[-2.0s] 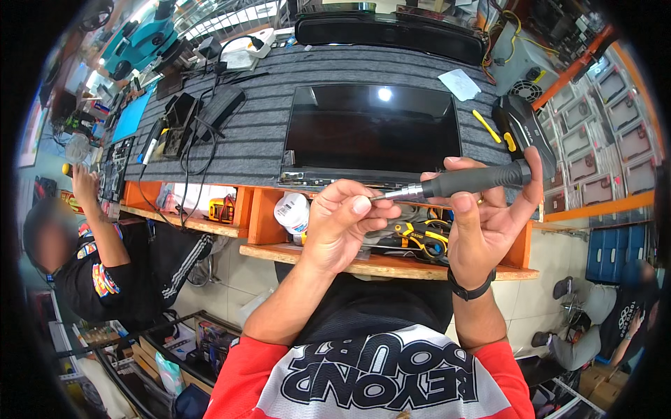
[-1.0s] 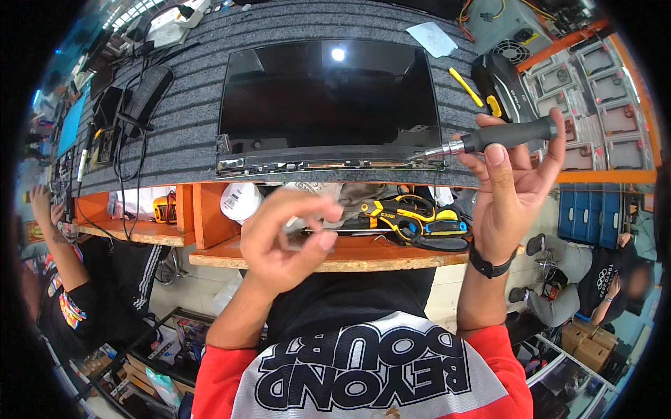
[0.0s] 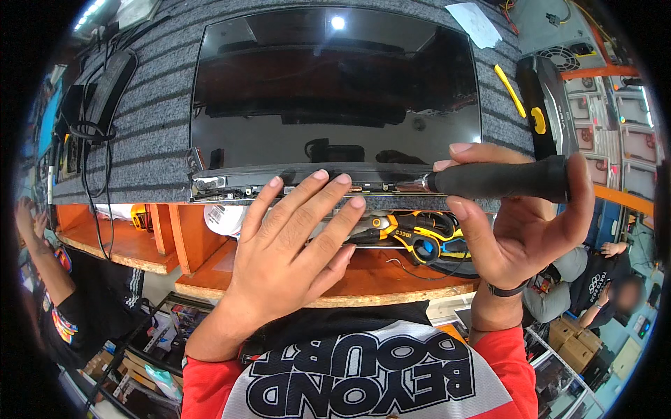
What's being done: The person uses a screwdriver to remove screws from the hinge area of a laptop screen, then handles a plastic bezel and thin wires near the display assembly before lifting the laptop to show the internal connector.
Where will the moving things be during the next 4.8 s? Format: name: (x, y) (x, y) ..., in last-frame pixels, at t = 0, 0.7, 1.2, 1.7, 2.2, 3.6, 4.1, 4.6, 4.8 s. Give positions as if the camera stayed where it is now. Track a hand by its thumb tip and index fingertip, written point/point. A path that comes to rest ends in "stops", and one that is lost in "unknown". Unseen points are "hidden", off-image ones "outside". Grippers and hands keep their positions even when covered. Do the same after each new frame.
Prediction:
black-handled precision screwdriver: (488, 180) (475, 184) (467, 185) (459, 190) (456, 199) (461, 189) stops
right hand: (446, 198)/(571, 136) (432, 204)/(545, 130) (424, 211)/(504, 145) (414, 212)/(461, 194) (416, 216)/(528, 176) (440, 204)/(549, 172) (435, 206)/(542, 179) (440, 204)/(544, 184) (433, 205)/(541, 181)

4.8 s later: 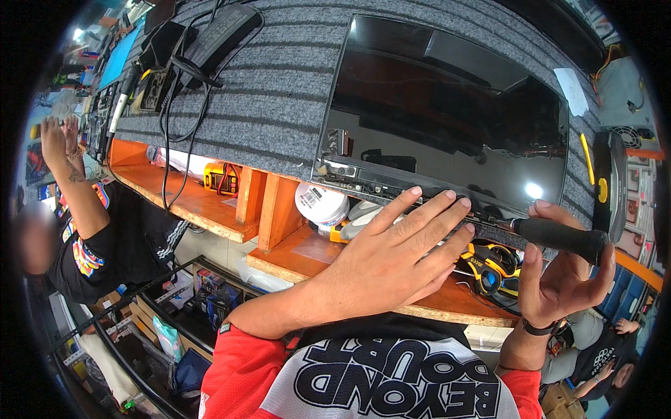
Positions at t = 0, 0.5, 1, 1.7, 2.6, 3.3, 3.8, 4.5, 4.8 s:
black-handled precision screwdriver: (553, 234) (546, 237) (549, 243) (546, 246) (541, 246) (547, 241) (579, 250) stops
left hand: (443, 270)/(463, 231) (436, 268)/(461, 230) (436, 269)/(461, 231) (437, 268)/(462, 229) (434, 266)/(461, 229) (439, 269)/(462, 229) (440, 262)/(464, 227) (438, 240)/(454, 217) (439, 232)/(449, 209)
right hand: (521, 242)/(607, 241) (517, 244)/(597, 248) (512, 252)/(583, 246) (507, 253)/(554, 227) (509, 251)/(542, 239) (520, 246)/(605, 256) (548, 254)/(644, 273) (556, 250)/(632, 265) (554, 248)/(629, 262)

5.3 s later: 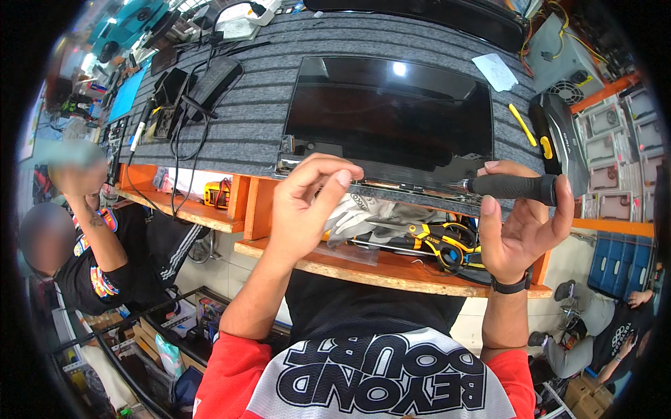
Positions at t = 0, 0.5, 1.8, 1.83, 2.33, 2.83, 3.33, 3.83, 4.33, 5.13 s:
black-handled precision screwdriver: (505, 186) (512, 184) (474, 181) (466, 178) (428, 165) (408, 157) (386, 130) (345, 152) (339, 155) (303, 158)
tiny screw: hidden hidden (324, 183) (319, 190) (313, 193) (303, 190) (317, 173) hidden hidden hidden
left hand: (345, 177)/(353, 169) (221, 141)/(220, 133) (298, 188)/(301, 178) (303, 187)/(309, 176) (288, 193)/(306, 178) (306, 199)/(307, 177) (272, 145)/(272, 122) (303, 133)/(306, 90) (295, 116)/(296, 79) (291, 108)/(291, 78)
right hand: (483, 195)/(558, 172) (496, 196)/(566, 172) (488, 215)/(595, 132) (479, 210)/(588, 124) (433, 198)/(550, 101) (407, 183)/(516, 92) (373, 150)/(452, 65) (346, 172)/(369, 91) (340, 182)/(343, 112) (328, 165)/(295, 139)

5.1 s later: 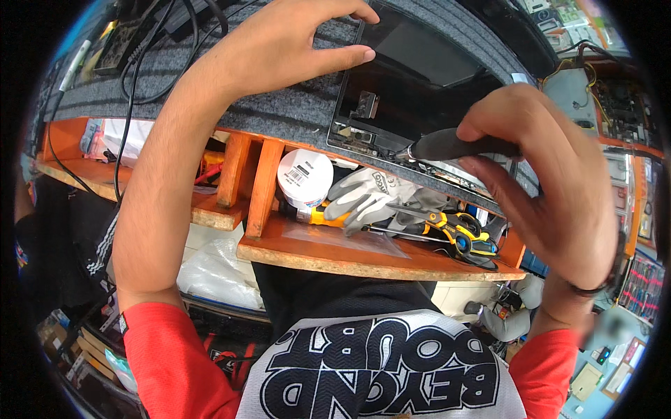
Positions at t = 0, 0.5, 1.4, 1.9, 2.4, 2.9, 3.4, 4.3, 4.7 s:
black-handled precision screwdriver: (449, 146) (437, 150) (445, 144) (441, 143) (444, 144) (442, 147) (521, 160) (519, 193) (518, 194)
left hand: (366, 55)/(372, 17) (363, 48)/(365, 20) (357, 48)/(359, 21) (352, 47)/(355, 22) (349, 54)/(352, 26) (304, 101)/(358, 33) (298, 140)/(346, 32) (282, 162)/(340, 35) (285, 160)/(343, 33)
right hand: (472, 164)/(478, 127) (468, 155)/(482, 120) (483, 154)/(479, 120) (465, 155)/(482, 127) (474, 155)/(463, 126) (475, 154)/(462, 126) (550, 184)/(545, 152) (537, 208)/(538, 188) (527, 210)/(531, 187)

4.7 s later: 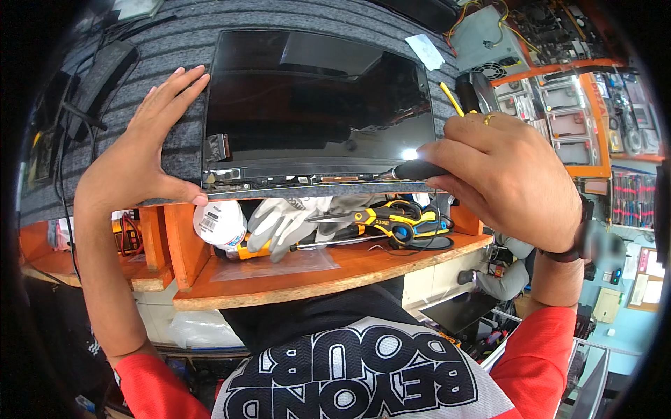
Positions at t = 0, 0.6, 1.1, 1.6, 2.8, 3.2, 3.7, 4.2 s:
black-handled precision screwdriver: (419, 170) (420, 170) (492, 144) (468, 159) stops
left hand: (191, 214)/(202, 77) (193, 213)/(207, 81) (172, 218)/(191, 62) (148, 79)/(178, 72) (189, 95)/(173, 105) (184, 103)/(171, 109) (181, 106)/(170, 111) (187, 101)/(173, 108)
right hand: (441, 183)/(434, 155) (439, 183)/(438, 156) (500, 161)/(504, 143) (460, 175)/(470, 154) (485, 177)/(476, 162) (491, 186)/(482, 169) (493, 189)/(484, 173) (493, 179)/(482, 161)

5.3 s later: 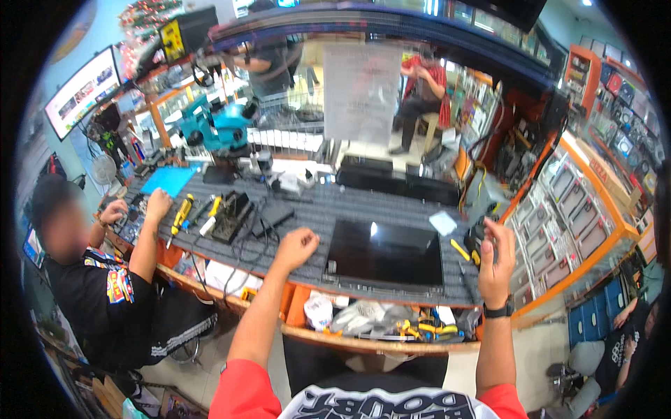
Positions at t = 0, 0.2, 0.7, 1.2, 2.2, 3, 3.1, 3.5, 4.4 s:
right hand: (485, 241)/(488, 224) (479, 232)/(484, 212) (468, 271)/(471, 286) (486, 291)/(479, 308) (485, 292)/(478, 308) (539, 183)/(537, 185) (535, 96)/(535, 96) (429, 3)/outside (392, 8)/(399, 13)

